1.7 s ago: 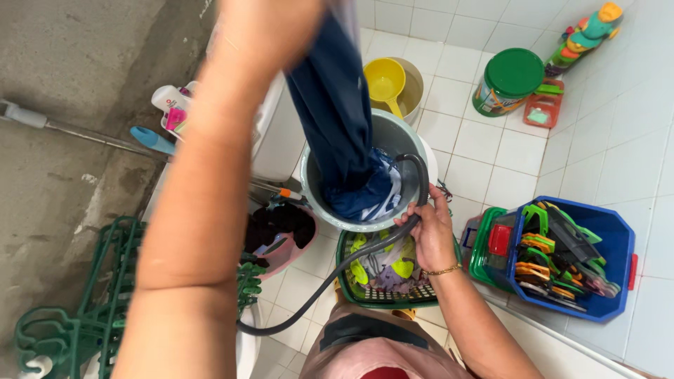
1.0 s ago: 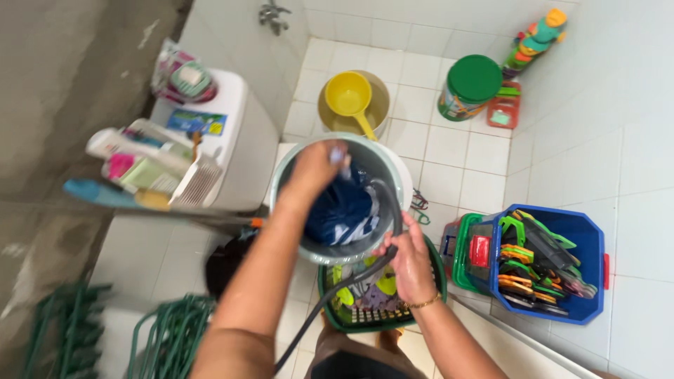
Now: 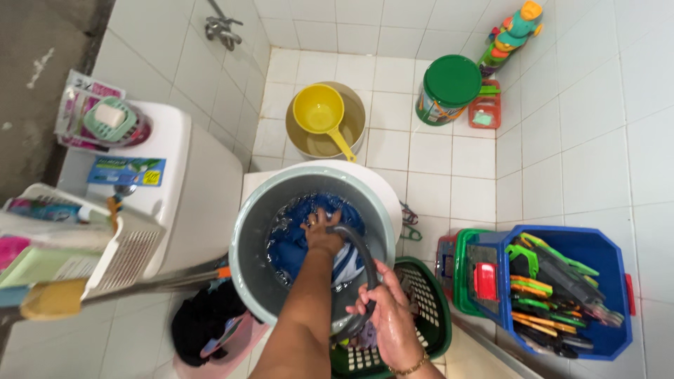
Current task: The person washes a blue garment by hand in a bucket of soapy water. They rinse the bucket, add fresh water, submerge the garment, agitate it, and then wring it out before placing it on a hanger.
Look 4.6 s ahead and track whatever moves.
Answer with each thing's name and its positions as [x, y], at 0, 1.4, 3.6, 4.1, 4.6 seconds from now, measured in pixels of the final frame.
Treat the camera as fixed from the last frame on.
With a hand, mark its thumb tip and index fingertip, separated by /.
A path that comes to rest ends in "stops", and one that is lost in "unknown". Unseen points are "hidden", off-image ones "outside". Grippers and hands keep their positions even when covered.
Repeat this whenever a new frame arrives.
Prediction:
blue garment with white trim: [316, 236] [247, 251] hidden [315, 255] [318, 220]
dark gray hose: [372, 290] [374, 317] [363, 336] [369, 318] [382, 272]
left hand: [344, 234]/[340, 213] [194, 148]/[189, 114] unknown
right hand: [371, 292]/[369, 263] [373, 307]/[376, 278] [362, 314]/[363, 277] [366, 312]/[367, 279] [379, 275]/[376, 258]

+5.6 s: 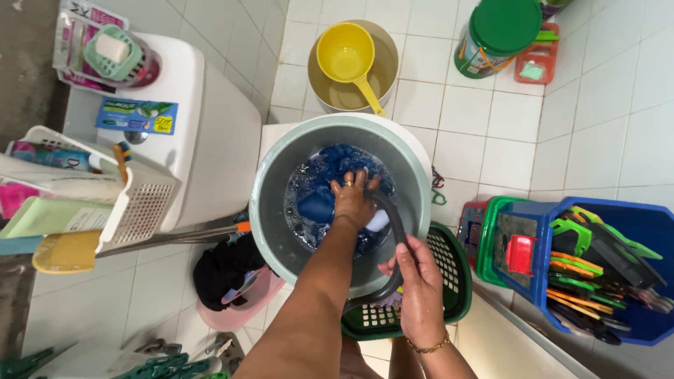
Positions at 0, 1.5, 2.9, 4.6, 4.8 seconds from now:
blue garment with white trim: [337, 195] [318, 134] [340, 189] [300, 141] [334, 199]
dark gray hose: [400, 258] [393, 290] [389, 244] [385, 298] [385, 285]
left hand: [375, 204]/[378, 178] [316, 99]/[319, 95] [378, 218]/[381, 182] [284, 132]/[283, 100] [341, 234]/[339, 216]
right hand: [403, 249]/[395, 237] [396, 277]/[388, 258] [391, 239]/[388, 229] [387, 282]/[382, 263] [383, 273]/[384, 254]

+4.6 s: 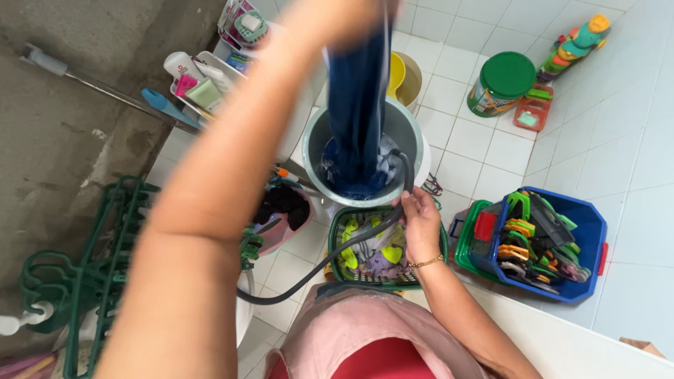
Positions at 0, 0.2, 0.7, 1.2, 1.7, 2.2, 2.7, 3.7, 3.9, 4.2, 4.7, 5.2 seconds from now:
blue garment with white trim: [356, 105] [365, 164] [369, 147] [369, 147] [369, 147] [369, 147] [369, 147] [369, 147] [369, 147] [375, 150] [378, 145] [369, 154]
dark gray hose: [400, 208] [400, 204] [357, 187] [341, 175] [337, 162] [364, 153] [405, 186] [403, 185] [407, 183] [412, 183] [415, 179] [420, 180]
left hand: [380, 56]/[387, 36] [383, 152]/[382, 145] [363, 190]/[361, 176] [344, 183]/[349, 167] [338, 172]/[347, 154] [371, 156]/[371, 139] [377, 139]/[383, 144] [375, 163]/[376, 160] [366, 153]/[364, 148] [384, 130]/[364, 122] [408, 165]/[408, 150] [405, 167]/[403, 145]
right hand: [405, 193]/[403, 186] [403, 192]/[404, 184] [388, 167]/[380, 170] [379, 154]/[371, 152] [375, 136]/[369, 137] [406, 126]/[387, 132] [416, 151]/[402, 153] [403, 163]/[406, 156] [408, 168]/[412, 160] [411, 177]/[410, 165] [414, 175]/[414, 165] [420, 177]/[421, 170]

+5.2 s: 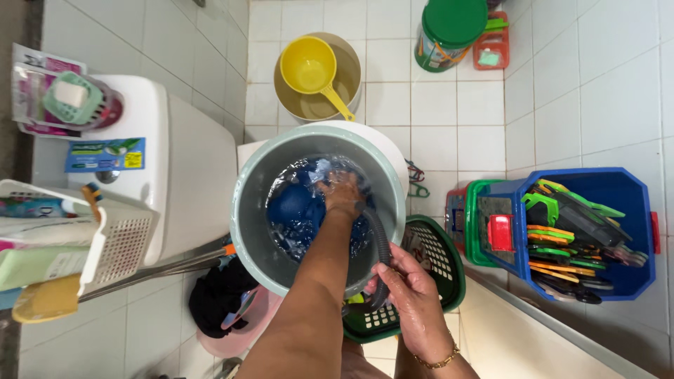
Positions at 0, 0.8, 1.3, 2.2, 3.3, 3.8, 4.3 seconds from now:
blue garment with white trim: [316, 202] [261, 234] [270, 218] [314, 200] [311, 205] [287, 201] [245, 195]
dark gray hose: [383, 265] [390, 331] [385, 343] [377, 275] [385, 286] [370, 320] [373, 313]
left hand: [362, 202]/[351, 174] [196, 139]/[155, 98] [193, 132]/[139, 75] [344, 193]/[316, 184] [337, 183]/[324, 182] unknown
right hand: [382, 268]/[380, 244] [389, 318]/[381, 291] [381, 332]/[375, 299] [374, 282]/[371, 260] [381, 286]/[376, 263] [368, 303]/[361, 273] [366, 300]/[364, 270]

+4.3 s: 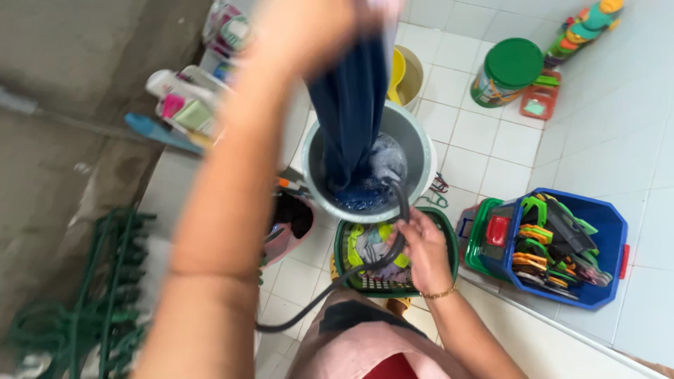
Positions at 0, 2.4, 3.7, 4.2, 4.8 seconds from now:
blue garment with white trim: [350, 116] hidden [373, 150] [370, 149] [367, 147]
dark gray hose: [400, 237] [403, 227] [415, 216] [397, 212] [402, 210]
right hand: [400, 223]/[402, 207] [402, 214]/[403, 198] [416, 209]/[415, 196] [399, 194]/[397, 178] [401, 200]/[402, 188]

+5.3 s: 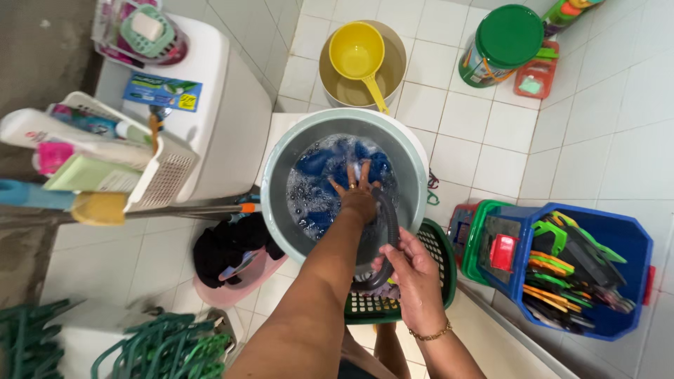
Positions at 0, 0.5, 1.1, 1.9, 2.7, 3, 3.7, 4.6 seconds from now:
blue garment with white trim: [339, 181] [346, 190] [346, 190] [346, 190] [346, 190] [346, 190] [346, 190] [342, 208]
dark gray hose: [391, 253] [379, 247] [309, 293] [285, 268] [296, 275] [283, 251] [281, 144] [274, 195]
round gray-blue wash bucket: [344, 189] [344, 189] [344, 189] [344, 189] [344, 189] [344, 189] [346, 192] [344, 215]
left hand: [374, 201]/[376, 183] [370, 186]/[369, 176] [316, 303]/[319, 276] [299, 243]/[307, 228] [301, 303]/[286, 283] [281, 271]/[270, 256] [264, 190]/[262, 171] [272, 241]/[259, 215]
right hand: [387, 247]/[388, 227] [389, 225]/[387, 211] [347, 191]/[336, 183] [340, 228]/[321, 225] [309, 214]/[306, 206] [362, 194]/[372, 186] [395, 224]/[415, 207] [352, 252]/[345, 224]

